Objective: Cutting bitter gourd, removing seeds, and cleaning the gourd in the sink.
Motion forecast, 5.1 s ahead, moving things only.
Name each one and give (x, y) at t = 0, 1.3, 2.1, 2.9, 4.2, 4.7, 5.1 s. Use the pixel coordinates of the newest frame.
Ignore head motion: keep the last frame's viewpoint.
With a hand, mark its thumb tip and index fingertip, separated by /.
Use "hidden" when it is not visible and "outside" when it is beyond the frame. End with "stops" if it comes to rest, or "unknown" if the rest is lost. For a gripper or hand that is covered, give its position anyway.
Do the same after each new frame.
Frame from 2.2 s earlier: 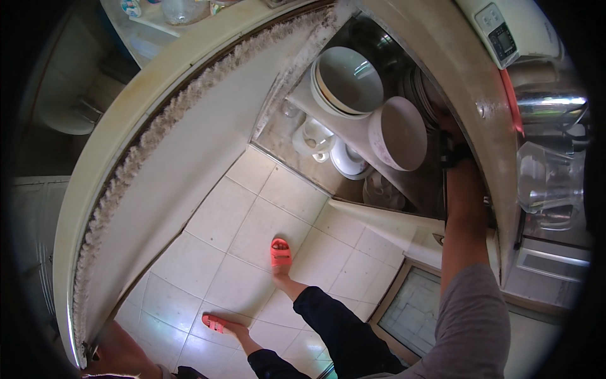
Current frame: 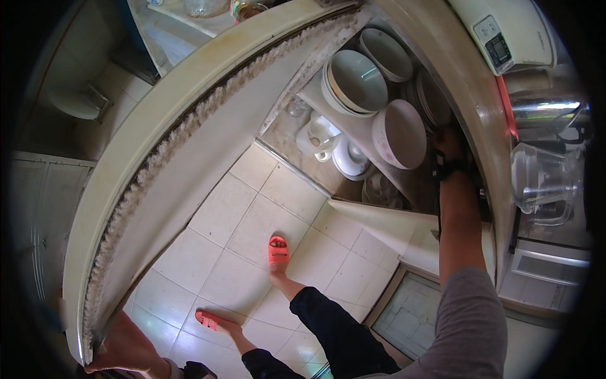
left hand: (86, 361)/(66, 304) outside (217, 376)/(206, 367) (248, 352)/(237, 346) unknown
right hand: (437, 132)/(441, 130) (154, 355)/(145, 343) (432, 146)/(435, 142) (438, 126)/(440, 126) unknown

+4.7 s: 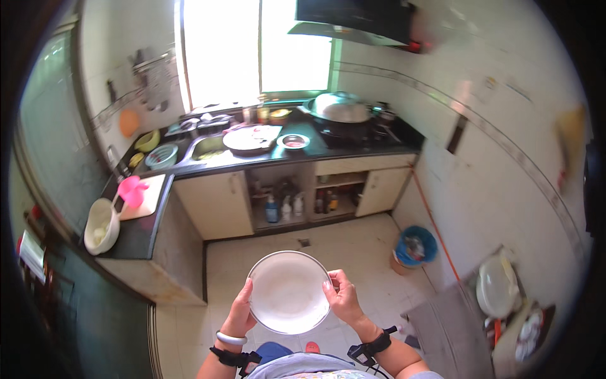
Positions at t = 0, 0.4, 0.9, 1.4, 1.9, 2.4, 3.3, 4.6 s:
white shallow plate with dark rim: (289, 292) (225, 223) (203, 164) (191, 144) (191, 143) (198, 146) (182, 150) (203, 146)
left hand: (249, 279)/(270, 276) (195, 223)/(211, 219) (184, 170)/(194, 167) (176, 150)/(184, 151) (179, 146)/(187, 147) (186, 148)/(194, 148) (176, 160)/(180, 160) (191, 151)/(194, 151)
right hand: (324, 283)/(325, 278) (250, 215)/(249, 205) (245, 154)/(243, 155) (207, 129)/(206, 132) (200, 140)/(203, 139) (199, 148)/(201, 145) (193, 139)/(191, 139) (215, 137)/(213, 139)

